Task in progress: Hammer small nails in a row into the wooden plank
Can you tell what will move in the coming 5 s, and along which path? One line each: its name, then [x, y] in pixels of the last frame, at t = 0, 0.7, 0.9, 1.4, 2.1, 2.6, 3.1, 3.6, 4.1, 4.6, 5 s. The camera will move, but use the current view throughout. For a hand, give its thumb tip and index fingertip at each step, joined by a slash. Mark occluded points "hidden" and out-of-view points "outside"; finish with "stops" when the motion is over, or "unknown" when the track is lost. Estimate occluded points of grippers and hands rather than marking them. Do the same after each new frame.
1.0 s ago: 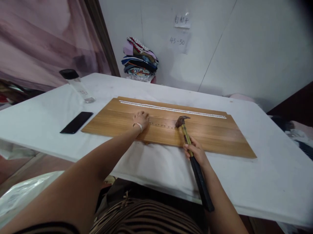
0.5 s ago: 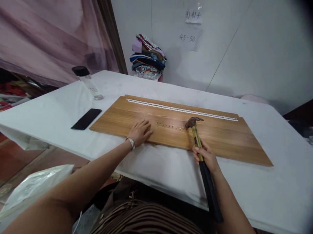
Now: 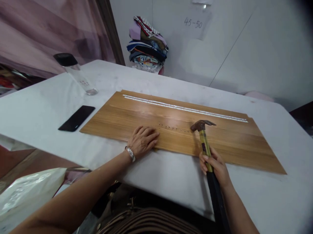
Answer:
left hand: [156, 140]/[160, 135] [162, 139]/[162, 138] [159, 136]/[155, 143] [159, 132]/[158, 130] stops
right hand: [203, 155]/[202, 150] [203, 154]/[203, 151] [205, 155]/[204, 150] [202, 157]/[200, 146] [200, 156]/[198, 144] stops

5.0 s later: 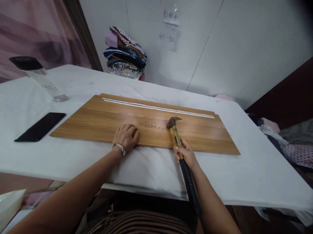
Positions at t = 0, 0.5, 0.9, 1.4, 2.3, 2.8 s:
claw hammer with yellow and black handle: [181, 157] [181, 157] [181, 157] [180, 157] [151, 149] [148, 150]
right hand: [174, 147]/[173, 138] [174, 147]/[173, 138] [174, 148]/[172, 138] [173, 147]/[173, 138] [142, 143]/[143, 131] [138, 143]/[142, 131]

